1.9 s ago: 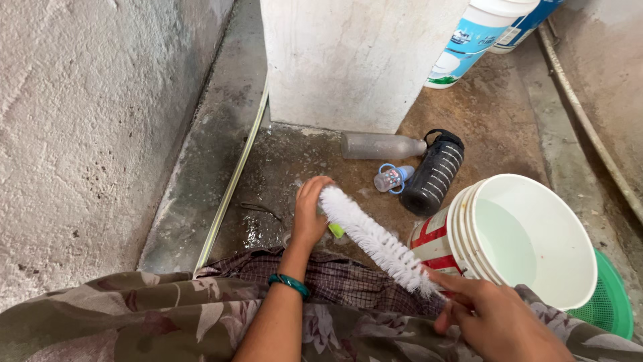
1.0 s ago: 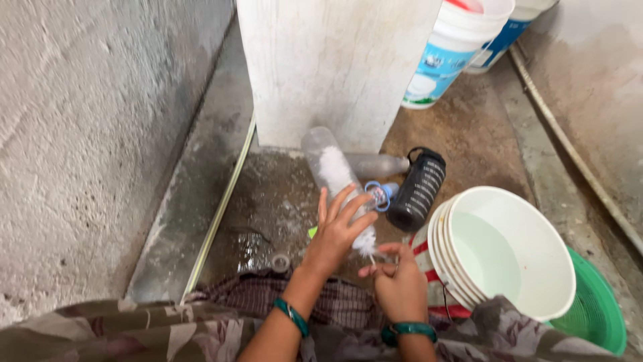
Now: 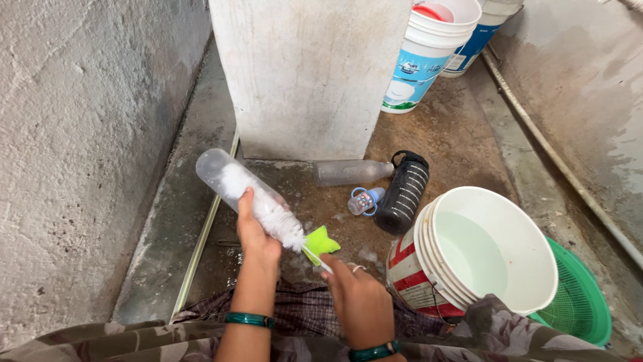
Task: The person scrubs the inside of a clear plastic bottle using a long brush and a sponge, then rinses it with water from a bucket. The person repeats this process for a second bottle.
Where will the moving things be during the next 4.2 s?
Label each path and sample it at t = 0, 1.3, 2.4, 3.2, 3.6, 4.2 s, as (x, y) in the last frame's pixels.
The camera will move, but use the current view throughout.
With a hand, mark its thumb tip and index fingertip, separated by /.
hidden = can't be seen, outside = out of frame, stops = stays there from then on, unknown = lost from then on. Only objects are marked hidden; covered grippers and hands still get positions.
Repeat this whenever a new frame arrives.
clear plastic bottle: (246, 194) (300, 161) (253, 107) (288, 148) (302, 162) (266, 158)
white bottle brush: (269, 213) (307, 176) (261, 128) (295, 154) (311, 168) (300, 185)
left hand: (250, 191)/(266, 191) (312, 145)/(314, 155) (268, 117)/(281, 114) (301, 140)/(300, 146) (310, 150)/(313, 154) (275, 150)/(291, 154)
right hand: (328, 275)/(326, 256) (336, 239)/(335, 230) (358, 205)/(342, 202) (368, 211)/(356, 194) (381, 228)/(368, 208) (387, 240)/(379, 231)

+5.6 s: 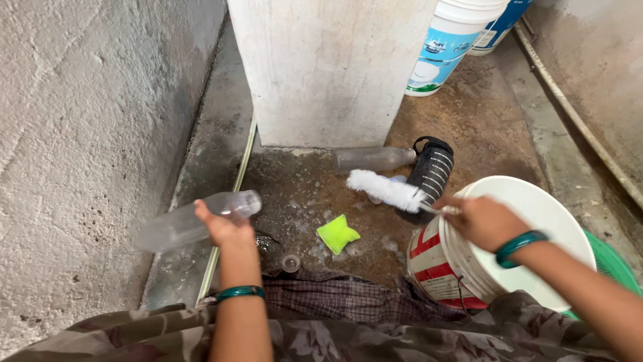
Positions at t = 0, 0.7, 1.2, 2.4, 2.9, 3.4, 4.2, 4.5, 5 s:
clear plastic bottle: (196, 222) (275, 176) (295, 183) (421, 177) (372, 193) (379, 205) (341, 185) (399, 219) (383, 233)
white bottle brush: (392, 192) (375, 212) stops
lime green sponge: (338, 234) (333, 223) (343, 224) (395, 173) (397, 198) (409, 188) (359, 223) (455, 177) (431, 184)
left hand: (194, 203)/(213, 212) (294, 187)/(264, 183) (298, 187)/(278, 183) (389, 195)/(386, 166) (361, 196)/(345, 177) (365, 210)/(355, 188) (335, 186)/(329, 172) (384, 221)/(375, 197) (381, 236)/(374, 208)
right hand: (445, 219)/(438, 209) (339, 242)/(343, 217) (350, 229)/(356, 218) (414, 173)/(421, 162) (404, 181)/(420, 167) (402, 185)/(424, 179) (356, 208)/(368, 195) (442, 163)/(454, 159) (417, 176)/(446, 167)

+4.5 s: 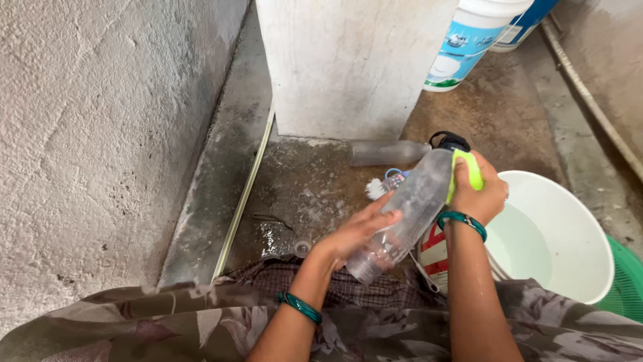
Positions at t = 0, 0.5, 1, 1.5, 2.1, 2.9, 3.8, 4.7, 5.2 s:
clear plastic bottle: (407, 213) (391, 227) (418, 201) (402, 232) (405, 190) (351, 177) (293, 166) (292, 191) (299, 177)
lime green sponge: (465, 171) (439, 178) (440, 188) (459, 195) (435, 177) (351, 206) (362, 199) (374, 206) (376, 215)
left hand: (393, 214)/(384, 191) (389, 229)/(382, 202) (387, 203)/(395, 194) (401, 246)/(395, 202) (401, 201)/(385, 150) (354, 188)/(337, 163) (290, 163)/(296, 157) (261, 176)/(282, 185) (277, 167)/(279, 165)
right hand: (452, 160)/(465, 157) (427, 173)/(456, 164) (452, 179)/(434, 180) (464, 169)/(460, 176) (422, 177)/(443, 159) (349, 202)/(368, 167) (351, 197)/(363, 178) (372, 194)/(375, 194) (390, 180)/(376, 196)

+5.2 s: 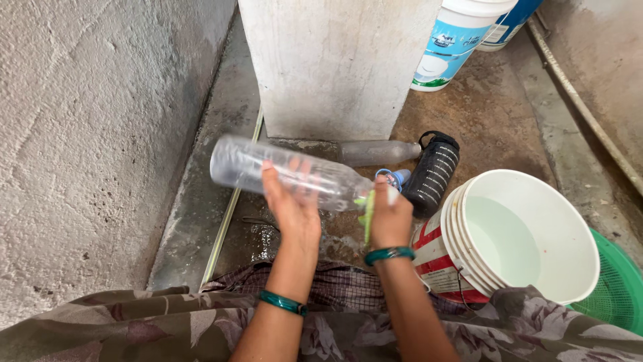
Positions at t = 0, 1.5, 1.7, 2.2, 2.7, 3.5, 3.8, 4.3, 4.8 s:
clear plastic bottle: (289, 176) (310, 173) (347, 180) (387, 193) (385, 173) (359, 207) (342, 208) stops
lime green sponge: (368, 212) (360, 226) (362, 209) (421, 172) (416, 148) (389, 255) (395, 228) (351, 224) (376, 211)
small clear bottle cap: (293, 251) (293, 251) (293, 251) (293, 251) (293, 251) (297, 245) (307, 237) (330, 219) (349, 206)
left hand: (265, 167)/(268, 164) (325, 169)/(321, 159) (367, 199)/(325, 156) (366, 236)/(358, 171) (383, 210)/(353, 149) (301, 264)/(298, 252) (293, 254)/(295, 254) (329, 211)/(336, 218) (352, 208)/(346, 197)
right hand: (381, 177)/(368, 193) (368, 194)/(357, 210) (386, 182)/(370, 191) (403, 163)/(411, 154) (403, 151)/(409, 134) (381, 235)/(384, 242) (391, 231)/(404, 227) (343, 219)/(340, 216) (364, 197)/(358, 201)

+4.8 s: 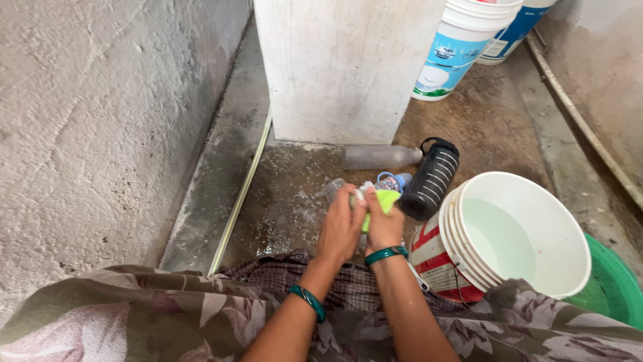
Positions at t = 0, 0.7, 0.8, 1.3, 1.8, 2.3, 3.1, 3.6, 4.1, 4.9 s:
lime green sponge: (381, 205) (353, 208) (349, 209) (352, 212) (359, 207) (364, 213) (362, 207) (358, 209) (360, 208) (389, 214)
small clear bottle cap: (357, 197) (344, 182) (345, 183) (347, 191) (351, 186) (359, 187) (352, 186) (350, 183) (351, 185) (348, 180)
left hand: (358, 200)/(353, 191) (338, 171)/(346, 173) (339, 170)/(344, 174) (337, 178)/(344, 180) (342, 178)/(353, 181) (351, 177)/(362, 178) (340, 167)/(359, 183) (337, 167)/(355, 176) (338, 168)/(354, 177) (333, 165)/(353, 172)
right hand: (370, 192)/(364, 196) (346, 201)/(345, 189) (347, 203)/(345, 193) (348, 211)/(346, 200) (352, 207)/(351, 194) (358, 206)/(356, 202) (349, 205)/(354, 196) (349, 206)/(351, 195) (348, 210)/(348, 195) (391, 197)/(376, 195)

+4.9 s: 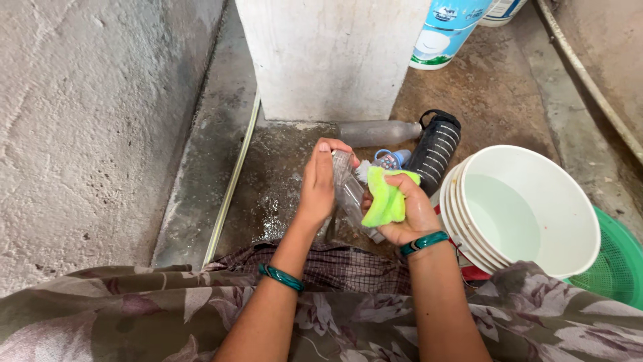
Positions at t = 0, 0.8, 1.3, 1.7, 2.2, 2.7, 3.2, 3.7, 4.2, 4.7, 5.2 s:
lime green sponge: (387, 196) (377, 183) (367, 187) (357, 193) (363, 189) (370, 195) (376, 191) (383, 189) (373, 188) (377, 187) (390, 190)
small clear bottle cap: (341, 163) (357, 160) (354, 162) (352, 162) (351, 164) (354, 168) (363, 164) (363, 166) (361, 171) (363, 168) (355, 162)
left hand: (324, 146)/(347, 153) (346, 148)/(363, 145) (342, 147)/(352, 156) (340, 146)/(343, 155) (342, 156)/(344, 161) (346, 160)/(352, 160) (352, 166)/(364, 154) (361, 172)/(372, 150) (357, 175)/(367, 157) (361, 173)/(365, 156) (349, 159)/(357, 141)
right hand: (389, 179)/(373, 177) (360, 174)/(364, 164) (358, 179)/(356, 167) (360, 188)/(351, 175) (350, 190)/(350, 174) (366, 179)/(361, 172) (374, 176)/(366, 170) (375, 176)/(371, 168) (362, 191)/(369, 180) (366, 191)/(368, 176) (394, 172)/(385, 167)

